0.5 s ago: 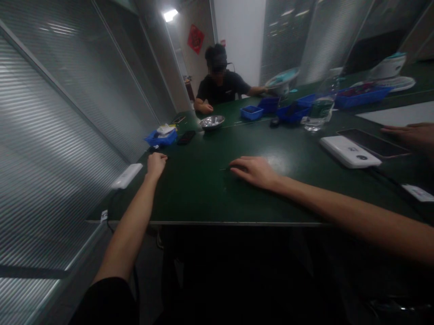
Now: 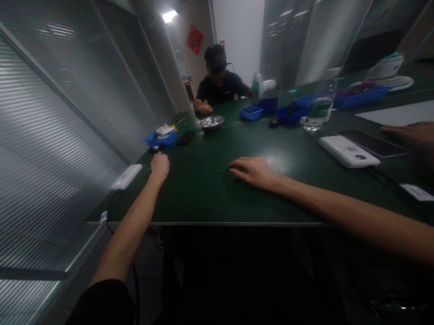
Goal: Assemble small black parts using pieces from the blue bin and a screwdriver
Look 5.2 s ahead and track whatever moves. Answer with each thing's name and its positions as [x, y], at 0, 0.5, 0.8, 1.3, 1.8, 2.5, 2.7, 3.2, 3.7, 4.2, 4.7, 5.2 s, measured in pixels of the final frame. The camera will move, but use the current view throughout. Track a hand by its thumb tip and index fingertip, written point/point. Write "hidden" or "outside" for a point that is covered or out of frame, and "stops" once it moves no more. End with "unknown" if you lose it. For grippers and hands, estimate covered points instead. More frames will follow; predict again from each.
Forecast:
small black plastic part: [179, 159] [194, 160] [215, 171] [216, 171] [216, 171] [217, 173] [217, 173] [215, 173] [215, 172] [213, 168] [180, 159] [161, 161]
left hand: [168, 161]/[168, 161] [191, 161]/[192, 162] [212, 172]/[213, 169] [212, 172]/[216, 169] [213, 172]/[218, 170] [214, 173]/[219, 171] [214, 174]/[220, 171] [214, 174]/[219, 174] [213, 172]/[219, 164] [211, 170]/[216, 168] [177, 161]/[180, 158] [158, 164]/[159, 161]

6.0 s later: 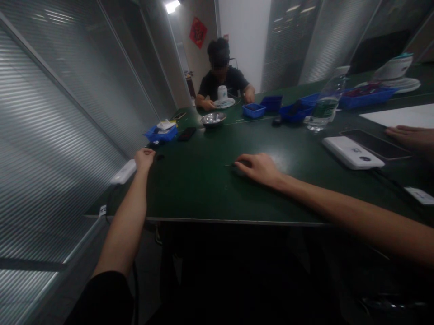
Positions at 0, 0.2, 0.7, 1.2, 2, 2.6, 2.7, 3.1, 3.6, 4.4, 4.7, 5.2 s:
small black plastic part: [161, 157] [161, 157] [161, 157] [160, 157] [161, 157] hidden hidden hidden hidden hidden [218, 165] [219, 165]
left hand: [154, 154]/[153, 153] [155, 153]/[154, 150] [157, 154]/[156, 151] [159, 156]/[158, 155] [158, 157]/[160, 156] [166, 159]/[163, 157] [166, 159]/[163, 157] [165, 156]/[162, 157] [170, 158]/[165, 159] [206, 166]/[217, 161] [209, 171]/[222, 167] [209, 174]/[224, 168]

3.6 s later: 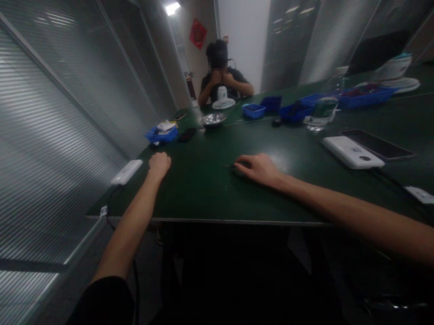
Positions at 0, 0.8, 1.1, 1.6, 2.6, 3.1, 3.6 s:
left hand: [170, 159]/[166, 160] [206, 166]/[217, 161] [210, 172]/[223, 167] [210, 174]/[224, 169] [210, 175]/[224, 169] [209, 174]/[225, 168] [212, 168]/[221, 162]

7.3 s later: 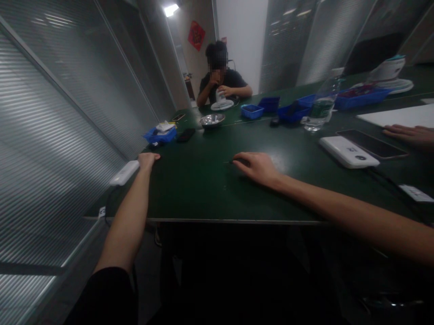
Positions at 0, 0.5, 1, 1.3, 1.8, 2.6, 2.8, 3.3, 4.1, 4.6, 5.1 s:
small black plastic part: [159, 159] [160, 159] hidden hidden hidden [217, 166] [218, 168] [218, 168] [220, 170] [208, 164] [165, 156]

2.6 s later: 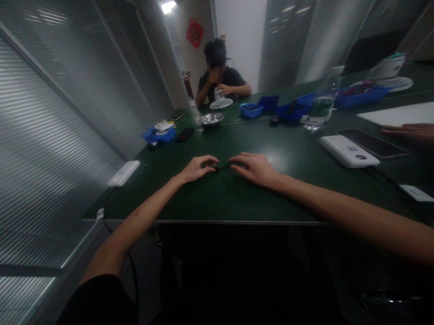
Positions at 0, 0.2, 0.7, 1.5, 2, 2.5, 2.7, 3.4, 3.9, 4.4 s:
small black plastic part: [216, 166] [218, 168] [218, 168] [220, 170] [207, 164] [164, 156] stops
left hand: [215, 170]/[218, 163] [215, 171]/[219, 163] [215, 171]/[218, 163] [217, 174]/[221, 165] [203, 165]/[208, 162] [161, 160]/[161, 157] [159, 161]/[156, 162] [160, 155]/[159, 151] [163, 156]/[162, 152] [164, 156]/[163, 153]

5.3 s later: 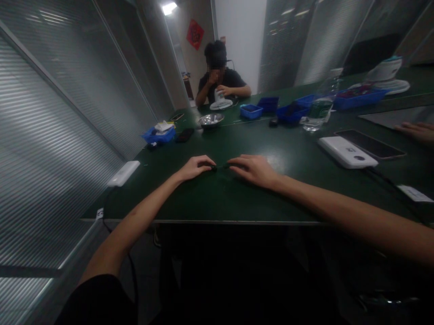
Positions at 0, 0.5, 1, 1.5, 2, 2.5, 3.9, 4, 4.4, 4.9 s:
small black plastic part: [214, 168] [218, 171] [218, 169] [209, 163] [163, 156] stops
left hand: [212, 169]/[215, 167] [215, 172]/[220, 169] [215, 172]/[221, 164] [207, 165]/[211, 163] [166, 159]/[166, 156] [160, 154]/[160, 157] [160, 153]/[163, 150] [161, 154]/[164, 151] [157, 151]/[160, 149] [158, 153]/[159, 152]

